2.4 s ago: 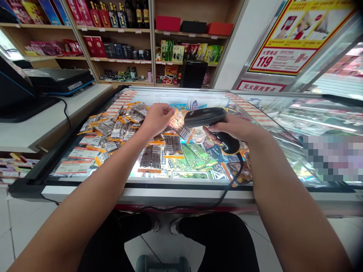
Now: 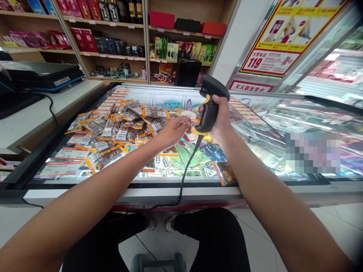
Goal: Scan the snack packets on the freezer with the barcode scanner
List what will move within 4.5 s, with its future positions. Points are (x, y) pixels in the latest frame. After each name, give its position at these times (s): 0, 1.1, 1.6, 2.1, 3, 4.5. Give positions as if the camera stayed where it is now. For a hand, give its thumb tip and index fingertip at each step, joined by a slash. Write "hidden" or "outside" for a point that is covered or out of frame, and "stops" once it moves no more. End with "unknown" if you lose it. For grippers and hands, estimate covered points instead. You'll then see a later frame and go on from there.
black and yellow barcode scanner: (210, 104) (209, 119) (219, 129) (216, 127) (208, 120) (287, 76)
orange-edged snack packet: (192, 130) (175, 113) (144, 94) (134, 109) (134, 109) hidden
orange-edged snack packet: hidden hidden hidden hidden (173, 107) (181, 135)
orange-edged snack packet: (226, 172) (226, 172) (226, 172) (226, 172) (226, 172) (240, 171)
left hand: (192, 124)/(194, 128) (170, 111)/(169, 112) (138, 89)/(132, 94) (174, 110)/(170, 110) (171, 112)/(167, 117) (215, 164)/(214, 164)
right hand: (214, 87)/(201, 107) (197, 120)/(203, 120) (212, 121)/(218, 128) unknown

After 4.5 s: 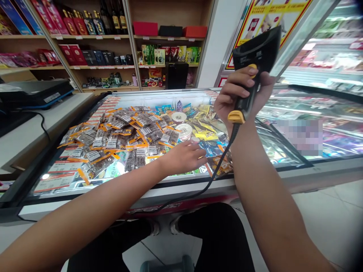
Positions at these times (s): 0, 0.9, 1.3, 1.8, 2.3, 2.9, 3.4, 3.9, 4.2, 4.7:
black and yellow barcode scanner: (251, 74) (219, 91) (195, 124) (195, 121) (239, 129) (202, 124) (192, 115) (188, 118) (185, 119) (199, 119)
orange-edged snack packet: (220, 164) (176, 126) (153, 120) (148, 116) (143, 119) (137, 122) hidden hidden hidden hidden
orange-edged snack packet: hidden hidden hidden hidden hidden hidden (154, 113) (155, 114) (155, 114) (189, 153)
left hand: (202, 160)/(203, 160) (162, 118)/(164, 122) (144, 106)/(146, 110) (137, 103)/(139, 106) (149, 112)/(151, 110) (187, 146)/(191, 145) (146, 104)/(143, 113) (148, 108)/(149, 117) (148, 107)/(150, 115) (167, 136)/(172, 124)
right hand: (275, 73)/(258, 75) (220, 92)/(214, 95) (183, 127)/(190, 128) (184, 122)/(189, 124) (240, 120)/(231, 132) (204, 114)/(198, 121) (184, 119)/(189, 121) unknown

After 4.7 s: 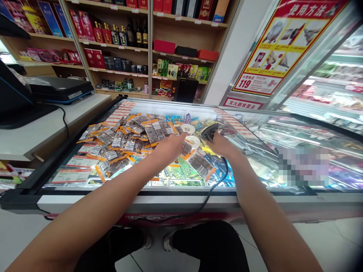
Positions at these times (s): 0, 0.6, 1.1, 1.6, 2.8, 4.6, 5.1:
black and yellow barcode scanner: (209, 134) (211, 137) (211, 137) (211, 137) (211, 137) (179, 144) (179, 143)
left hand: (181, 146)/(186, 136) (195, 165)/(191, 153) (168, 145)/(164, 118) (156, 164)/(123, 107) (185, 175)/(174, 190) (190, 137)/(186, 145) (191, 137)/(186, 145)
right hand: (206, 141)/(212, 136) (199, 159)/(199, 151) (190, 160)/(193, 137) (193, 163)/(208, 109) (209, 149)/(221, 141) (206, 131)/(205, 127) unknown

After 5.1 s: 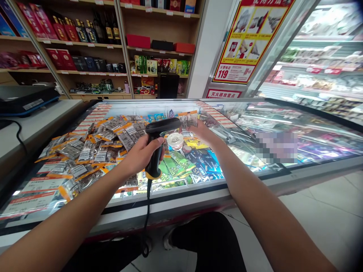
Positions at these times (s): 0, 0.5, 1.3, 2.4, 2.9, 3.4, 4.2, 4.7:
black and yellow barcode scanner: (157, 144) (151, 140) (141, 132) (163, 143) (160, 140) (155, 138) (143, 129) (144, 131)
orange-edged snack packet: hidden (164, 145) (168, 139) (192, 130) (189, 129) hidden hidden hidden
orange-edged snack packet: hidden hidden hidden hidden hidden hidden (160, 132) (168, 118)
left hand: (164, 137)/(162, 146) (157, 133)/(158, 137) (144, 123)/(150, 129) (164, 134)/(169, 147) (162, 130)/(167, 140) (152, 124)/(159, 140) (137, 112)/(148, 129) (139, 114)/(149, 129)

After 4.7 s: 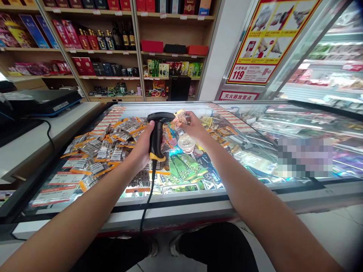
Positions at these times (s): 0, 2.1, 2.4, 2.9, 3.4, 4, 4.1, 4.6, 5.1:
black and yellow barcode scanner: (158, 133) (165, 139) (156, 131) (158, 132) (161, 137) (156, 130) (156, 130) (157, 131) (159, 133)
orange-edged snack packet: hidden hidden hidden (169, 138) (186, 129) hidden hidden hidden hidden
orange-edged snack packet: hidden hidden hidden hidden hidden hidden hidden (165, 151) (183, 130)
left hand: (155, 116)/(162, 131) (168, 127)/(169, 144) (155, 114)/(162, 131) (159, 117)/(162, 134) (163, 123)/(165, 139) (155, 115)/(160, 133) (155, 113)/(159, 132) (157, 115)/(161, 133) (160, 118)/(164, 132)
right hand: (178, 124)/(181, 117) (197, 116)/(194, 120) (182, 125)/(181, 126) (171, 129)/(169, 126) (184, 117)/(184, 116) (208, 122)/(204, 120) (206, 120)/(204, 115) (168, 158)/(170, 146) (188, 128)/(187, 122)

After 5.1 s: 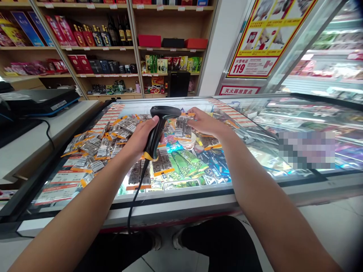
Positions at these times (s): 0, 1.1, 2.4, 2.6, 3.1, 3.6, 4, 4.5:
black and yellow barcode scanner: (158, 129) (154, 126) (151, 123) (149, 124) (155, 128) (164, 139) (143, 118) (139, 115)
orange-edged snack packet: (162, 163) (162, 163) (162, 163) (162, 163) (173, 135) (190, 115) hidden hidden
orange-edged snack packet: (139, 175) (139, 175) (139, 175) (139, 175) (139, 175) (139, 175) (139, 175) (146, 165)
left hand: (158, 114)/(163, 129) (153, 108)/(158, 127) (147, 105)/(156, 122) (146, 103)/(155, 121) (156, 111)/(161, 128) (169, 126)/(169, 145) (139, 98)/(153, 116) (130, 93)/(150, 109)

